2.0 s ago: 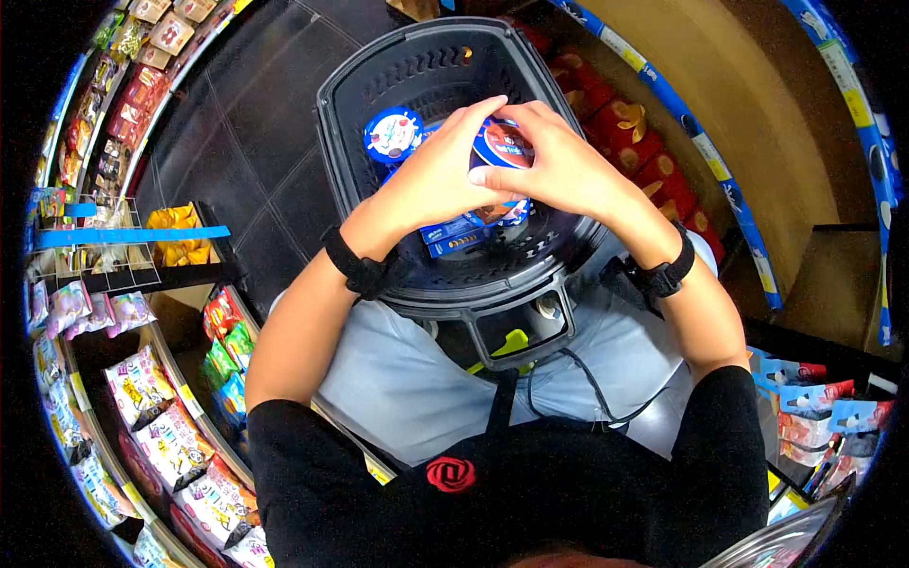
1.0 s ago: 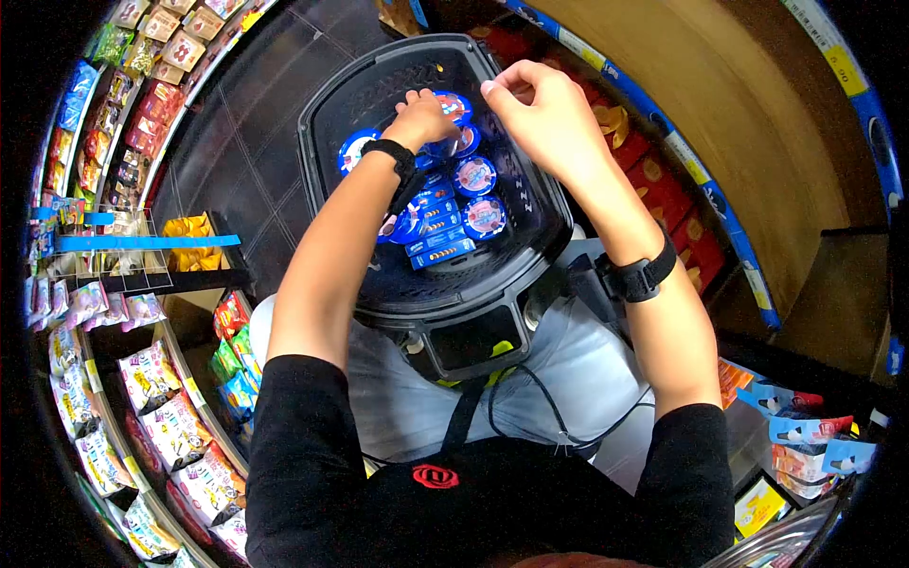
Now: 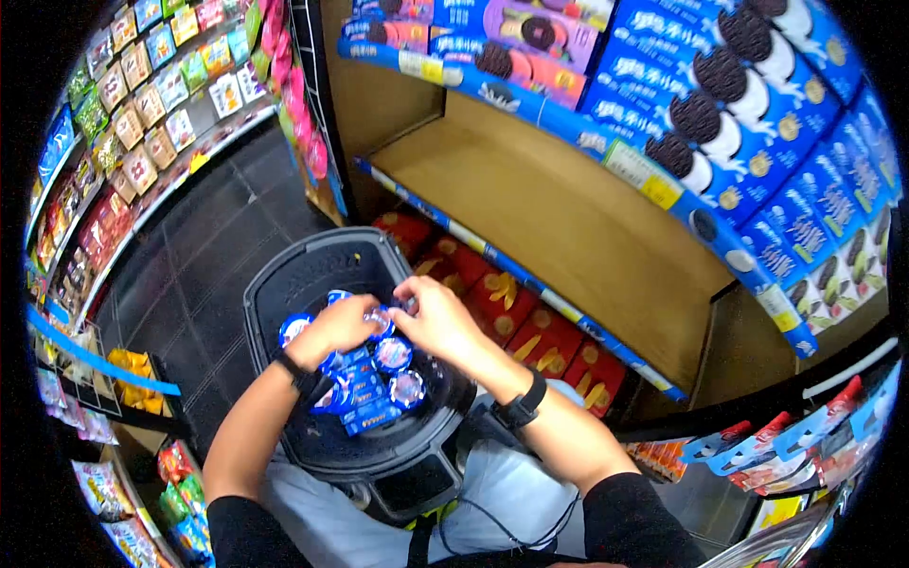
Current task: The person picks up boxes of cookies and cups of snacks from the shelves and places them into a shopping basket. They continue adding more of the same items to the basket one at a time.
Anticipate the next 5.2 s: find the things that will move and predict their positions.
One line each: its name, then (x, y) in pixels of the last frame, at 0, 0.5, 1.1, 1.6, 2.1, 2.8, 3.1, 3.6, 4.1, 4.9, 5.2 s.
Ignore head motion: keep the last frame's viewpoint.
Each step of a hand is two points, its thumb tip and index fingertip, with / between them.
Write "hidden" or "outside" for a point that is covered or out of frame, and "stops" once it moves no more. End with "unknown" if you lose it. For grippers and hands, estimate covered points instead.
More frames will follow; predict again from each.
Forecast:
blue and pink Oreo box: hidden outside outside outside outside (251, 251) (245, 290) (258, 306) (257, 310) (222, 308) (231, 315)
blue and pale yellow Oreo box: (568, 7) (568, 7) (568, 7) (568, 7) (568, 7) (568, 7) (568, 7) outside outside (365, 399) (384, 411)
left hand: (381, 323)/(377, 307) (305, 340)/(308, 323) (292, 359)/(294, 335) (288, 362)/(292, 339) (287, 361)/(291, 339) (226, 341)/(248, 295) (230, 326)/(247, 302) (236, 315)/(253, 304) (246, 317)/(261, 307) (224, 306)/(232, 295) (240, 309)/(247, 297)
right hand: (393, 308)/(401, 293) (402, 283)/(411, 277) outside outside outside (253, 315)/(230, 226) (261, 357)/(241, 284) outside outside (373, 411)/(341, 384) (398, 407)/(374, 389)

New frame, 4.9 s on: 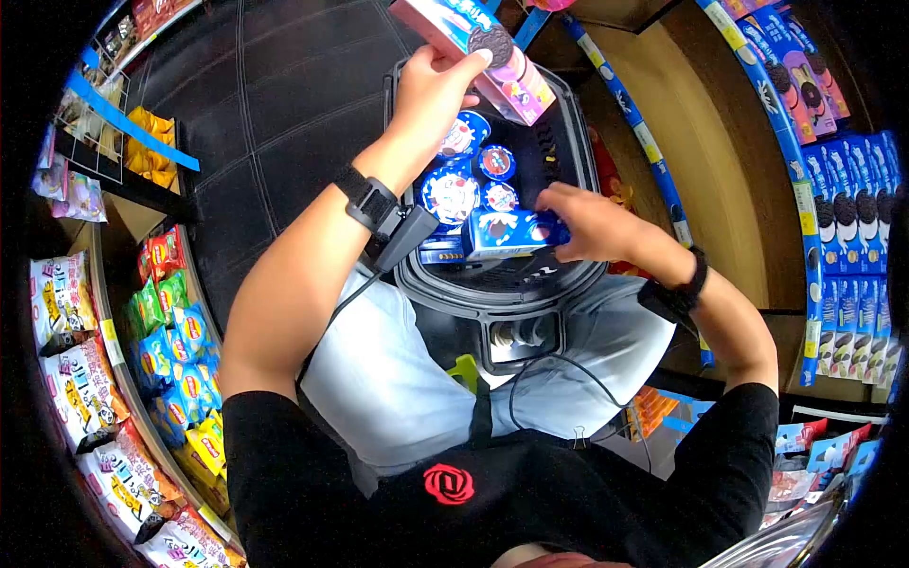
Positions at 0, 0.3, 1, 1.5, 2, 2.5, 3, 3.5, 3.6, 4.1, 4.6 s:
blue and pink Oreo box: (479, 51) (504, 66) (522, 85) (539, 120) (489, 247) (468, 255) (480, 250) stops
blue and pale yellow Oreo box: (514, 231) (481, 252) (474, 249) (476, 249) (476, 249) hidden hidden hidden hidden hidden hidden
blue and purple Oreo box bunched with a second box: (795, 74) (795, 74) (795, 74) (795, 74) (795, 74) (795, 74) (795, 74) (793, 55) stops
left hand: (484, 51)/(476, 46) (512, 67)/(502, 60) (528, 94)/(514, 73) (541, 122)/(530, 103) (509, 68)/(475, 36) (510, 71)/(493, 45) (512, 76)/(500, 52) (515, 82)/(503, 55) (515, 84)/(503, 57) unknown
right hand: (561, 247)/(540, 205) (520, 253)/(498, 226) (495, 235)/(488, 214) (566, 149)/(549, 117) (531, 231)/(511, 214) (496, 248)/(494, 219) (779, 53)/(794, 41) (786, 76)/(810, 65) (787, 70)/(812, 64) (786, 54)/(811, 54) (788, 61)/(805, 43)

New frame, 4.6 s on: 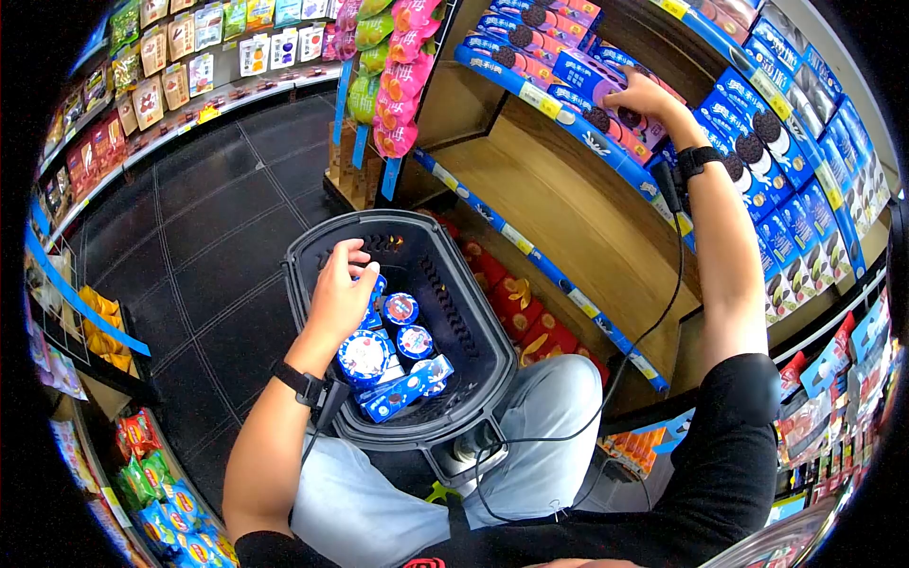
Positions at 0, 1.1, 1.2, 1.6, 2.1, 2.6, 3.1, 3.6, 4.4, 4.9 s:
blue and purple Oreo box bunched with a second box: (602, 89) (413, 248) (416, 264) (429, 274) (408, 312) (401, 318) (401, 325) stops
left hand: (372, 264)/(360, 240) (418, 283)/(392, 233) (419, 290)/(390, 242) (434, 291)/(399, 254) (386, 259)/(376, 242) (360, 259)/(349, 238) (368, 267)/(362, 243) (372, 268)/(366, 247) (374, 262)/(371, 240) (366, 257)/(362, 233)
right hand: (600, 99)/(615, 65) (403, 257)/(420, 210) (408, 266)/(415, 233) (433, 274)/(422, 255) (396, 316)/(424, 289) (385, 333)/(394, 322) (463, 206)/(463, 205) (600, 132)/(612, 103) (574, 31)/(611, 13) (575, 18)/(606, 5)

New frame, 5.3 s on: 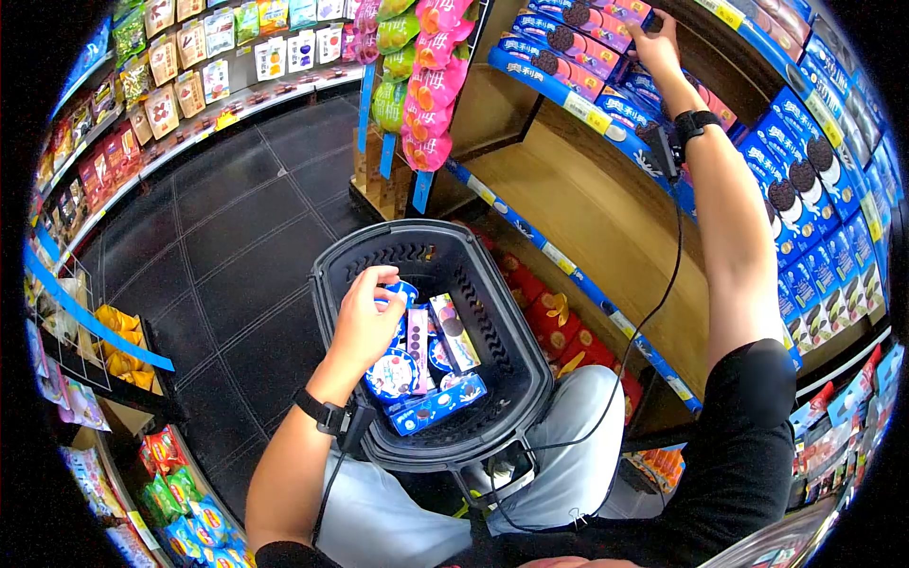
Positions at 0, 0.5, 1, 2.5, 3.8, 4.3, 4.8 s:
pair of blue and pink Oreo boxes: (589, 11) (608, 16) (627, 19) (433, 300) (428, 310) stops
left hand: (400, 292)/(394, 268) (398, 299)/(391, 273) (397, 300)/(390, 275) (411, 302)/(389, 265) (406, 311)/(395, 281) (438, 277)/(439, 254) (593, 101)/(598, 75)
right hand: (626, 26)/(648, 12) (643, 23)/(669, 14) (679, 37)/(704, 14) (454, 301)/(468, 269) (479, 309)/(467, 311) (479, 300)/(468, 298) (475, 292)/(465, 288)

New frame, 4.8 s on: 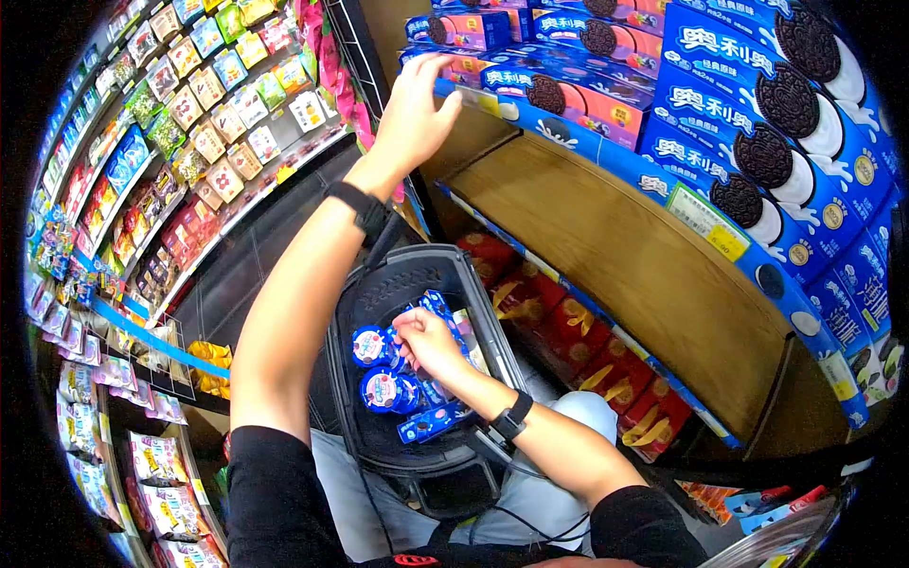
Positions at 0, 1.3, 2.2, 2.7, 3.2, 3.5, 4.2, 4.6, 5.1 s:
blue and pale yellow Oreo box: hidden (453, 24) (445, 29) (428, 33) (369, 92) (367, 217) (440, 344) (431, 374) (423, 365)
left hand: (455, 91)/(451, 57) (492, 42)/(492, 13) (456, 62)/(462, 27) (416, 56)/(415, 13) (356, 115)/(331, 75) (326, 286)/(295, 257) (401, 356)/(397, 339) (409, 369)/(404, 351) (362, 334)/(360, 320)
right hand: (397, 324)/(392, 321) (394, 336)/(393, 327) (391, 345)/(393, 333) (389, 353)/(391, 342) (396, 355)/(397, 343) (415, 330)/(415, 315) (403, 349)/(399, 336) (389, 376)/(386, 375) (369, 561)/(374, 550)

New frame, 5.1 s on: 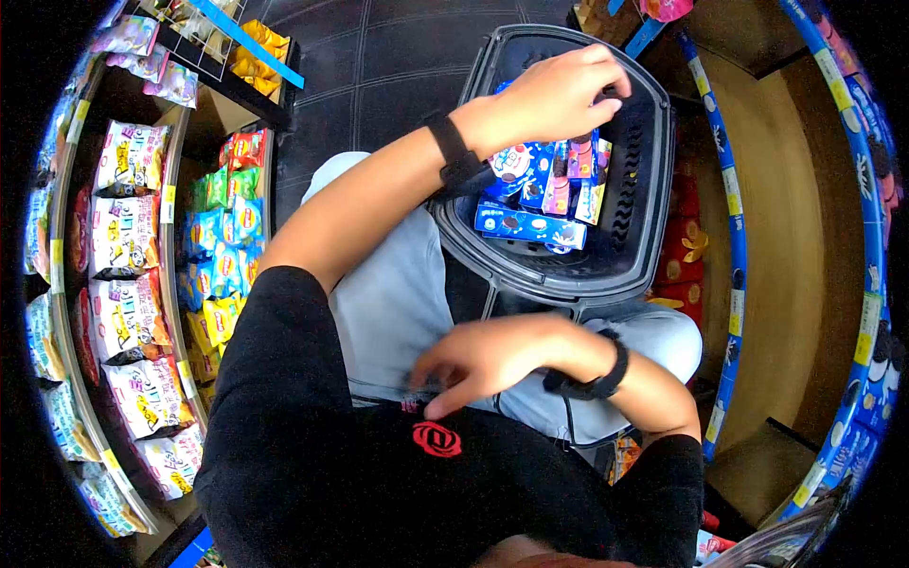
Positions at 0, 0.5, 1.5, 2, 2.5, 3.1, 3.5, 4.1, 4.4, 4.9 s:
left hand: (615, 103)/(619, 87) (727, 92)/(740, 85) (665, 143)/(680, 125) (584, 83)/(598, 74) (561, 42)/(573, 35) (564, 55)/(574, 43) (565, 55)/(575, 43) unknown
right hand: (433, 413)/(420, 382) (314, 347)/(329, 342) (556, 236)/(545, 220) (675, 169)/(669, 161) (770, 158)/(772, 147) unknown

